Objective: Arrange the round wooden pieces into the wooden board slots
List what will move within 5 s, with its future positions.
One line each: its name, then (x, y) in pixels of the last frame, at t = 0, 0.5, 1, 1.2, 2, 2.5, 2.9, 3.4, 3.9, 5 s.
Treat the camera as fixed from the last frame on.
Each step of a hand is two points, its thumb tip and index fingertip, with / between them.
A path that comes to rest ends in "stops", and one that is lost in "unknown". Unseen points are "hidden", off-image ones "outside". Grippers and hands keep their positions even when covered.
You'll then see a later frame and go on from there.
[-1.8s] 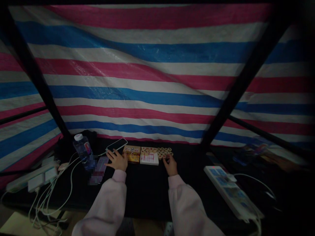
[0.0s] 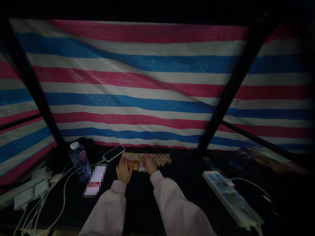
round wooden chess piece: (143, 159) (166, 159) (168, 165) (168, 165) hidden hidden hidden hidden hidden hidden
round wooden chess piece: hidden hidden hidden hidden hidden (141, 158) (142, 159) (162, 159) (173, 165) hidden
right hand: (145, 162)/(143, 157) (162, 158)/(165, 156) (167, 167)/(168, 161) (167, 167)/(168, 161) (157, 162)/(156, 155) (143, 162)/(142, 158) (142, 163)/(141, 158) (158, 159)/(159, 157) (171, 165)/(173, 162) (156, 157)/(156, 155)

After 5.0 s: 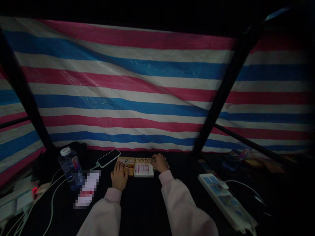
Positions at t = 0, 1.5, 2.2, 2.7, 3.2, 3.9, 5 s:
round wooden chess piece: (154, 158) (158, 173) (158, 172) hidden hidden hidden hidden
round wooden chess piece: hidden hidden hidden hidden (145, 159) (164, 171) hidden
right hand: (152, 161)/(152, 159) (158, 175)/(158, 174) (157, 174)/(156, 170) (149, 162)/(146, 158) (146, 162)/(144, 160) (163, 172)/(164, 169) (156, 166)/(153, 160)

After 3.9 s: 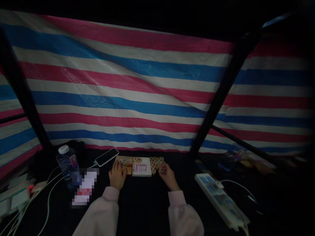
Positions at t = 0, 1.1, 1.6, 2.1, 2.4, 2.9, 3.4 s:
round wooden chess piece: hidden (139, 160) (138, 160) (150, 160) (163, 167) (164, 171) hidden
right hand: (161, 171)/(162, 168) (154, 165)/(151, 159) (139, 162)/(138, 159) (148, 163)/(148, 159) (161, 168)/(163, 165) (161, 173)/(163, 167) (160, 166)/(158, 160)

